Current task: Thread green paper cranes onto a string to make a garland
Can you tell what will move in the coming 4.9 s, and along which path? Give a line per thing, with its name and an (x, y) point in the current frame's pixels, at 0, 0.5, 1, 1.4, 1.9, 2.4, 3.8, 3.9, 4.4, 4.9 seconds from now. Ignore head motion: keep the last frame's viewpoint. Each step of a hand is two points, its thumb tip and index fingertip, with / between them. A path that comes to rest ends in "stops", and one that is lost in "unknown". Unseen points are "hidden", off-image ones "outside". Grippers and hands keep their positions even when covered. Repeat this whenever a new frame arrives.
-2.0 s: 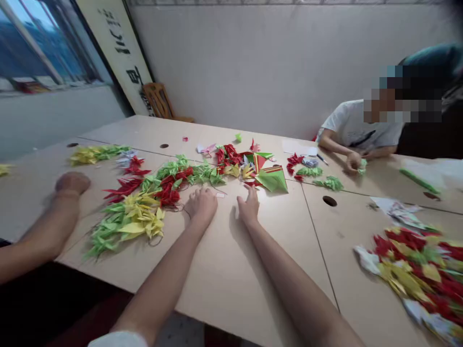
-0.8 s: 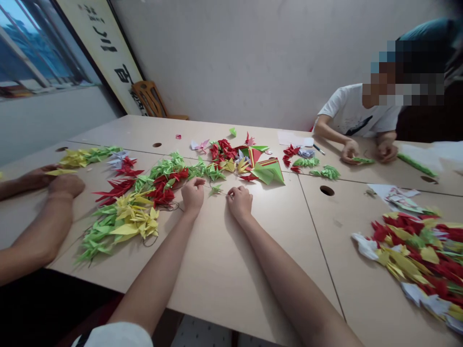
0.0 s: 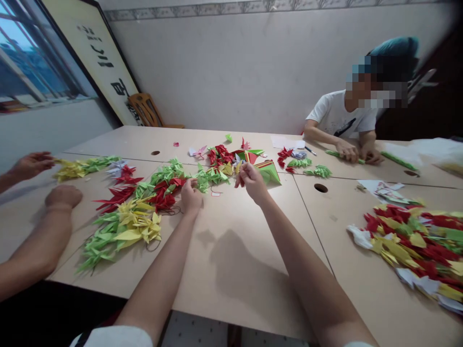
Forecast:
string of green paper cranes: (215, 178) (227, 181) (231, 177) (241, 171) (252, 184) (249, 187) (258, 199) (261, 193) (312, 214) (315, 217)
small bunch of green paper cranes: (203, 179) (214, 176) (213, 175) (219, 175) (221, 182) (217, 183) (213, 185) (228, 185) (214, 181) (197, 180)
left hand: (193, 191)/(197, 180) (207, 192)/(210, 184) (209, 192)/(213, 183) (214, 192)/(213, 179) (212, 193)/(210, 183) (205, 193)/(206, 183) (255, 162)/(249, 165) (221, 144)/(218, 146) (245, 202)/(248, 189) (259, 203)/(264, 194)
right hand: (238, 170)/(241, 173) (270, 145)/(273, 151) (286, 137)/(291, 143) (307, 132)/(312, 137) (310, 133)/(319, 135) (342, 139)/(367, 130) (314, 135)/(329, 137) (334, 133)/(349, 133) (376, 132)/(395, 129) (368, 127)/(385, 127)

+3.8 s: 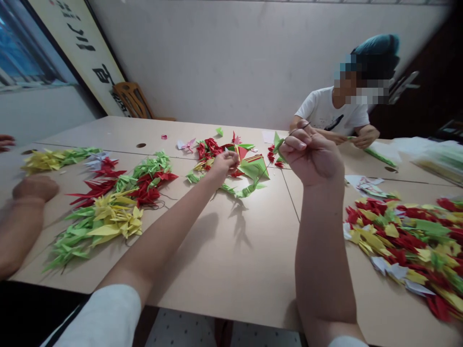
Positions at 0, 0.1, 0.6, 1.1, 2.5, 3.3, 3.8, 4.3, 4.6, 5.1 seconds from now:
string of green paper cranes: (240, 192) (243, 186) (291, 206) (293, 209) (229, 237) (236, 218) (240, 206) (242, 190) (249, 191) (258, 188)
small bunch of green paper cranes: (195, 177) (214, 179) (200, 175) (183, 173) stops
left hand: (242, 155)/(236, 158) (208, 137)/(205, 138) (232, 196)/(236, 184) (247, 197)/(252, 188) (226, 278)/(229, 266) (212, 284)/(209, 271) (234, 227)/(237, 220) (218, 187)/(217, 177) (223, 183)/(221, 176) (261, 183)/(259, 171)
right hand: (297, 126)/(311, 128) (317, 124)/(331, 125) (356, 123)/(374, 120) (348, 117)/(364, 118) unknown

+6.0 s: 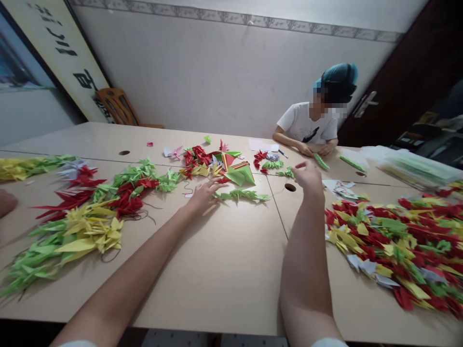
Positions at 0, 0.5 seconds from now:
left hand: (219, 198)/(226, 186) (209, 194)/(214, 185)
right hand: (292, 168)/(296, 168) (213, 183)/(209, 176)

